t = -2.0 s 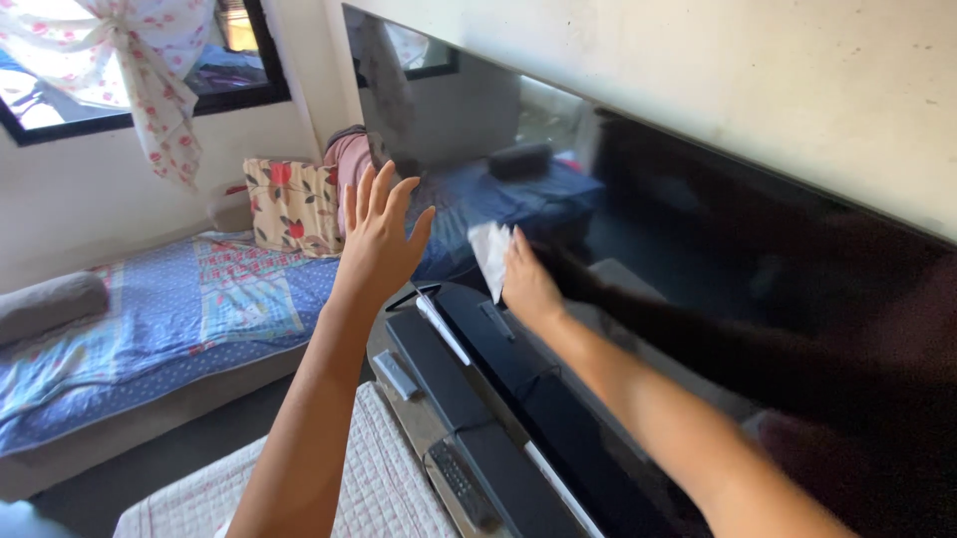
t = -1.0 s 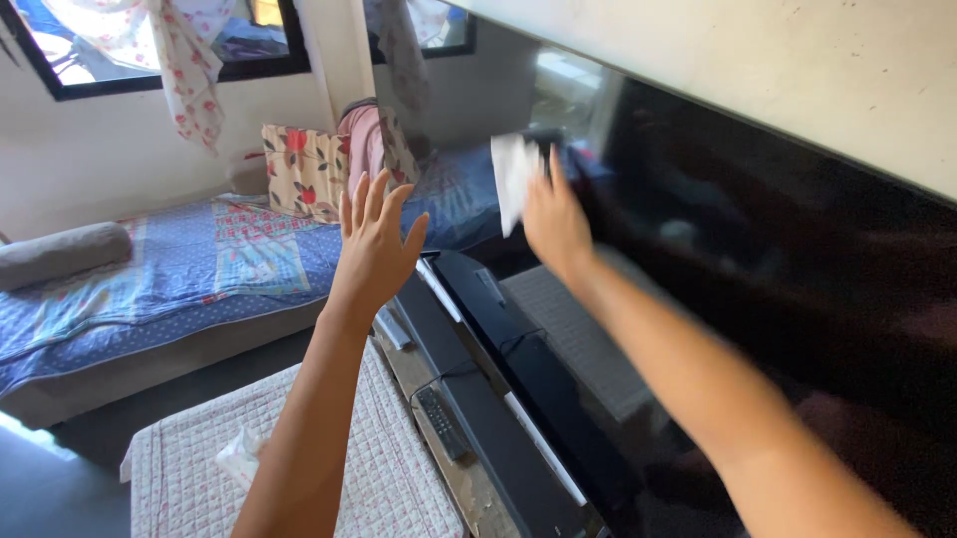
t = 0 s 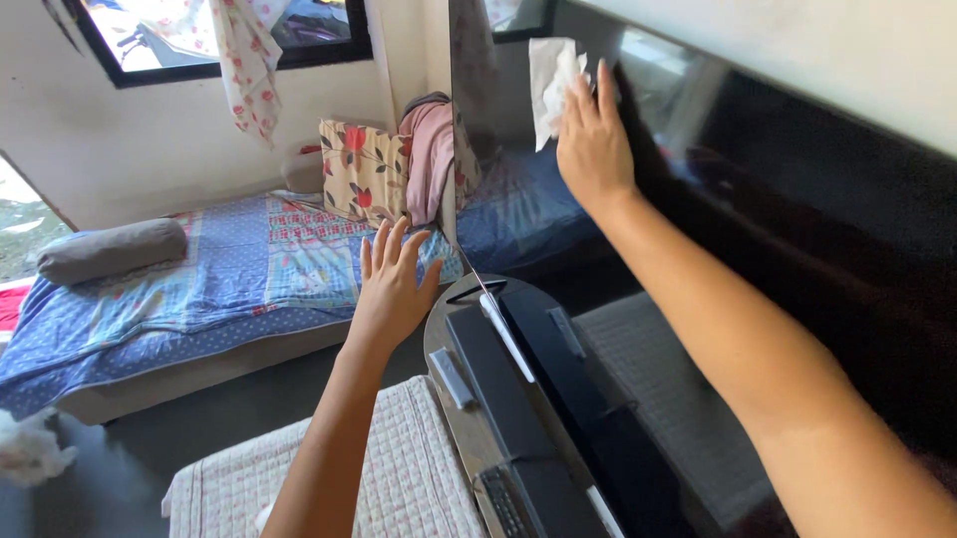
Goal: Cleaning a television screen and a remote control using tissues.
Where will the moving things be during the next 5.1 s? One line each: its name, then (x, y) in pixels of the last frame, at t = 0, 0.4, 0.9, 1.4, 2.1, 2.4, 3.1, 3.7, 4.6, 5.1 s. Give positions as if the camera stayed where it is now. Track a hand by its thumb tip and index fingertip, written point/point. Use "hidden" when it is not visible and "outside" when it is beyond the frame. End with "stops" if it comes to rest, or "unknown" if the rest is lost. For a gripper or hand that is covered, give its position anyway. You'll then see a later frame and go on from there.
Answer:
white tissue: (555, 87) (506, 265) (493, 208) (492, 176) (510, 159) (527, 293) (568, 333) (590, 193) (566, 388) (690, 441)
left hand: (439, 266)/(423, 232) (426, 262)/(413, 238) (412, 271)/(401, 250) (412, 272)/(401, 251) (430, 273)/(419, 251) (430, 277)/(418, 254) (453, 358)/(439, 325) (480, 401)/(465, 367) (471, 415)/(459, 388) outside
right hand: (563, 130)/(574, 98) (520, 294)/(516, 269) (502, 241)/(501, 217) (499, 212)/(502, 190) (508, 210)/(519, 173) (544, 318)/(539, 291) (591, 370)/(587, 336) (593, 252)/(602, 211) (583, 427)/(577, 395) (716, 499)/(716, 448)

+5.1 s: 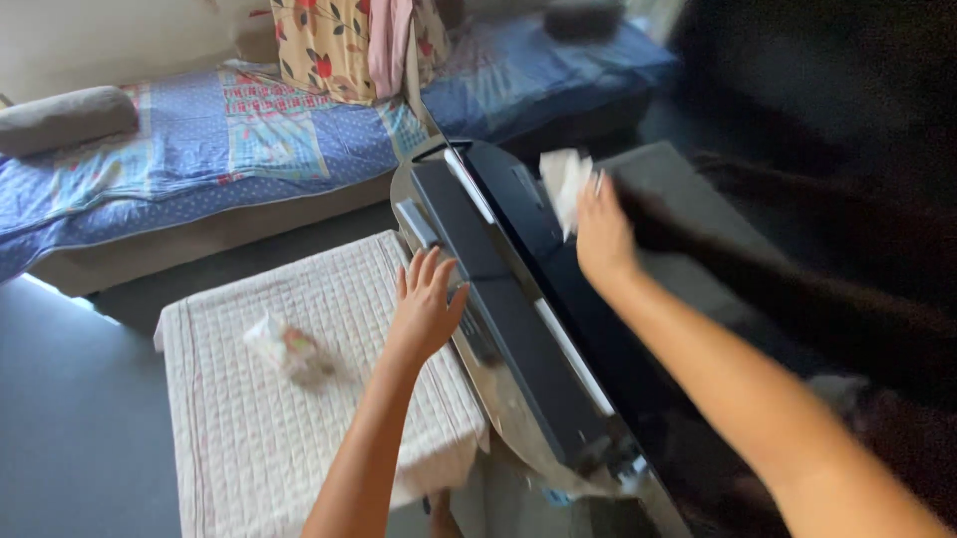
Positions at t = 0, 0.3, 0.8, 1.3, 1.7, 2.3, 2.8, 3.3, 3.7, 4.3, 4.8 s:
white tissue: (565, 185) (684, 101) (647, 139) (528, 195) (520, 267) (572, 217) (676, 298) (660, 198) (672, 172) (683, 192) (663, 276)
left hand: (464, 290)/(451, 260) (469, 337)/(454, 299) (424, 406)/(406, 369) (401, 399)/(381, 373) (401, 407)/(379, 384) (449, 396)/(431, 364) (452, 496)/(432, 449) (453, 507)/(432, 460) (495, 471)/(476, 426) (633, 434)/(611, 391) (657, 442)/(628, 397)
right hand: (581, 224)/(584, 190) (697, 148)/(718, 77) (651, 199)/(662, 151) (537, 231)/(538, 200) (530, 283)/(529, 265) (579, 256)/(581, 224) (693, 346)/(700, 303) (675, 251)/(687, 206) (683, 231)/(693, 187) (689, 258)/(696, 210) (679, 317)/(675, 278)

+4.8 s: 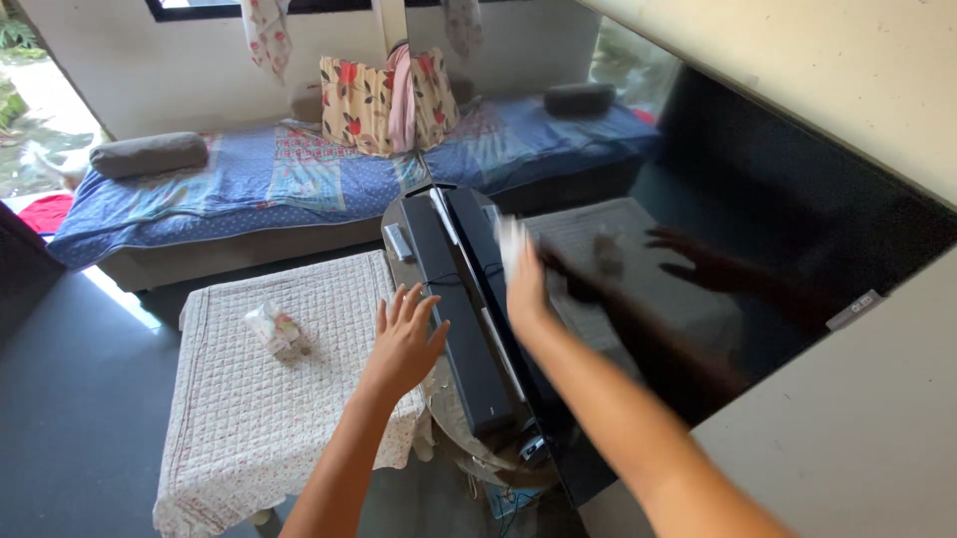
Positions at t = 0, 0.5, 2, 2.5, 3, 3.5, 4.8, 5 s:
white tissue: (510, 244) (515, 267) (503, 158) (607, 139) (544, 90) (571, 285) (697, 134) (778, 184)
left hand: (446, 329)/(435, 300) (425, 332)/(415, 302) (347, 320)/(342, 291) (357, 310)/(352, 281) (379, 312)/(376, 280) (413, 322)/(411, 287) (379, 326)/(377, 289) (417, 334)/(417, 293)
right hand: (522, 277)/(521, 247) (532, 309)/(527, 280) (508, 207)/(519, 170) (588, 240)/(616, 179) (540, 163)/(560, 109) (576, 364)/(589, 318) (669, 255)/(723, 176) (715, 314)/(784, 231)

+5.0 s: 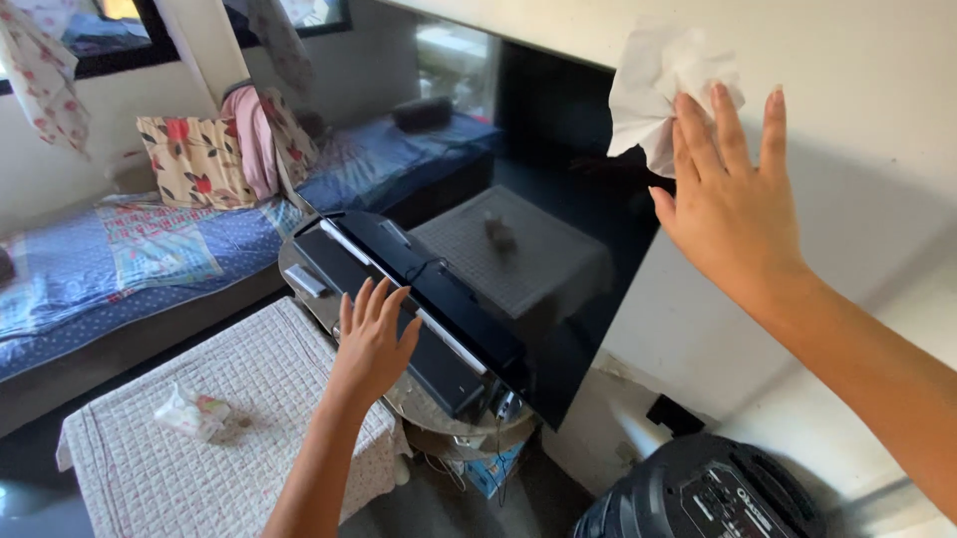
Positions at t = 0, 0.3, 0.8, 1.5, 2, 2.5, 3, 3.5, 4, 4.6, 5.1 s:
white tissue: (665, 93) (604, 192) (547, 290) (505, 367) (504, 382) (509, 361) (496, 361) (444, 349) (436, 300) (421, 315) (447, 341)
left hand: (417, 322)/(401, 289) (430, 333)/(416, 297) (411, 363)/(397, 329) (452, 371)/(440, 344) (466, 364)/(452, 343) (461, 349)/(459, 348) (469, 352)/(460, 341) (393, 385)/(388, 382) (382, 401)/(379, 399) (382, 396)/(381, 392) (390, 401)/(388, 399)
right hand: (654, 194)/(679, 120) (614, 266)/(625, 208) (556, 344)/(565, 299) (527, 371)/(505, 383) (532, 371)/(509, 386) (542, 333)/(522, 346) (504, 346)/(491, 353) (471, 351)/(469, 347) (462, 314)/(460, 309) (417, 346)/(412, 322) (443, 377)/(439, 352)

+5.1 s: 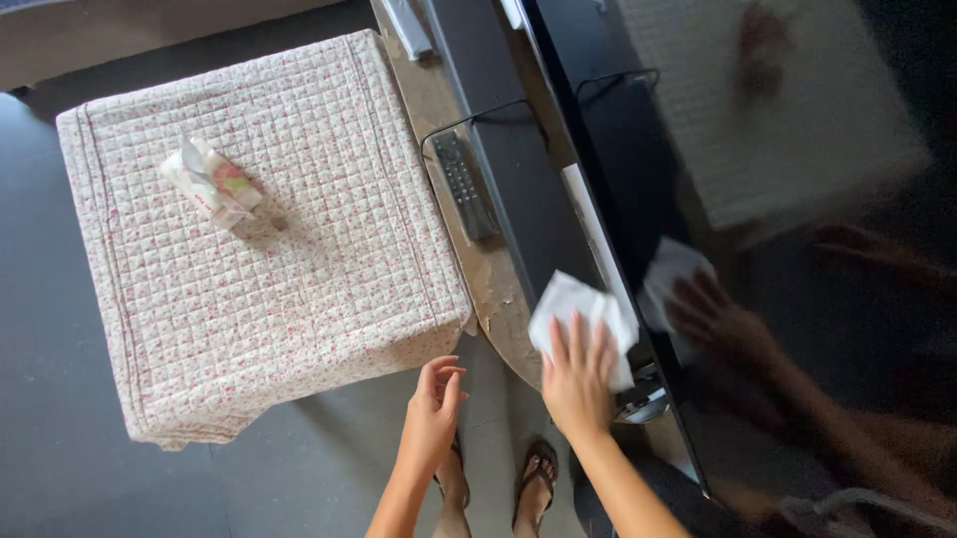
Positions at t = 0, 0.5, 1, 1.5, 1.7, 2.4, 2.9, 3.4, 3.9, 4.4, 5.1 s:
white tissue: (582, 324) (568, 254) (545, 170) (519, 132) (532, 159) (538, 188) stops
small table with quilted floral cloth: (262, 227) (262, 227) (262, 227) (262, 227) (262, 227) (262, 227) (298, 228) (269, 209) (220, 187) (141, 115) (123, 112)
black cable: (476, 117) (476, 117) (476, 117) (476, 117) (483, 134) (458, 129) stops
left hand: (455, 376)/(452, 361) (457, 375)/(456, 359) (408, 306)/(408, 292) (437, 168)/(432, 153) (449, 127)/(436, 103) (320, 187)/(311, 180) (223, 343)/(173, 387) (239, 318)/(223, 369) (233, 271)/(196, 316) (153, 194)/(105, 226) (208, 181)/(181, 185)
right hand: (544, 358)/(555, 319) (524, 276)/(537, 234) (497, 182)/(506, 140) (477, 132)/(492, 89) (494, 160)/(501, 120) (391, 228)/(391, 206) (426, 211)/(443, 196) (389, 189)/(401, 179) (350, 204)/(358, 201) (243, 123)/(260, 115) (260, 134)/(267, 129)

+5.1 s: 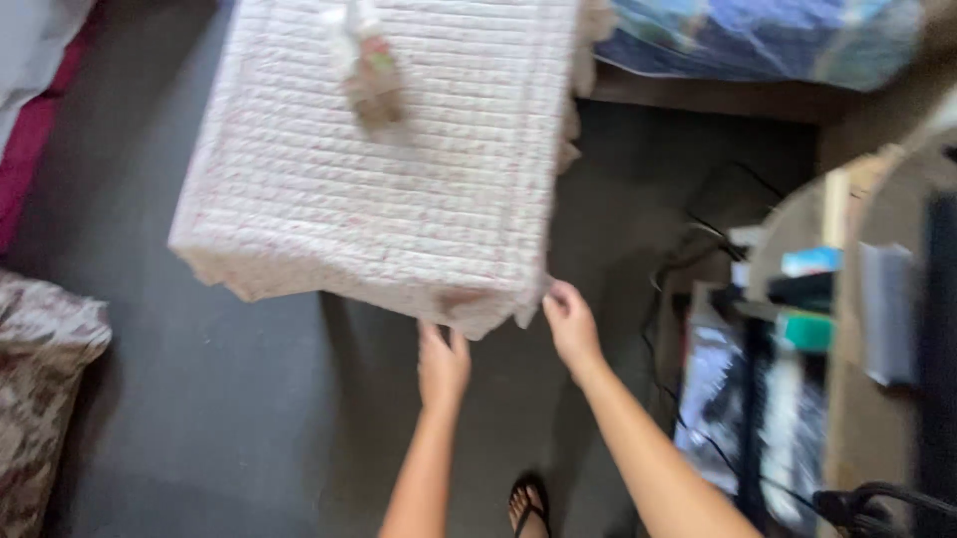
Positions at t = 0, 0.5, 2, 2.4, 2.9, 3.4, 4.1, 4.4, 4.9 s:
white tissue: outside outside outside outside outside outside (844, 403) (870, 266) (872, 174)
small table with quilted floral cloth: (386, 134) (359, 160) stops
black cable: (778, 487) (750, 480) outside outside outside outside stops
left hand: (458, 328)/(425, 311) (722, 508)/(729, 469) outside outside (936, 170)/(949, 166) (840, 304)/(837, 279) (754, 408)/(742, 382) (724, 363)/(715, 340) (709, 340)/(701, 315)
right hand: (546, 300)/(551, 289) (768, 481)/(761, 462) outside outside outside outside (838, 418)/(892, 382) (849, 274)/(904, 232) (847, 177)/(879, 138)

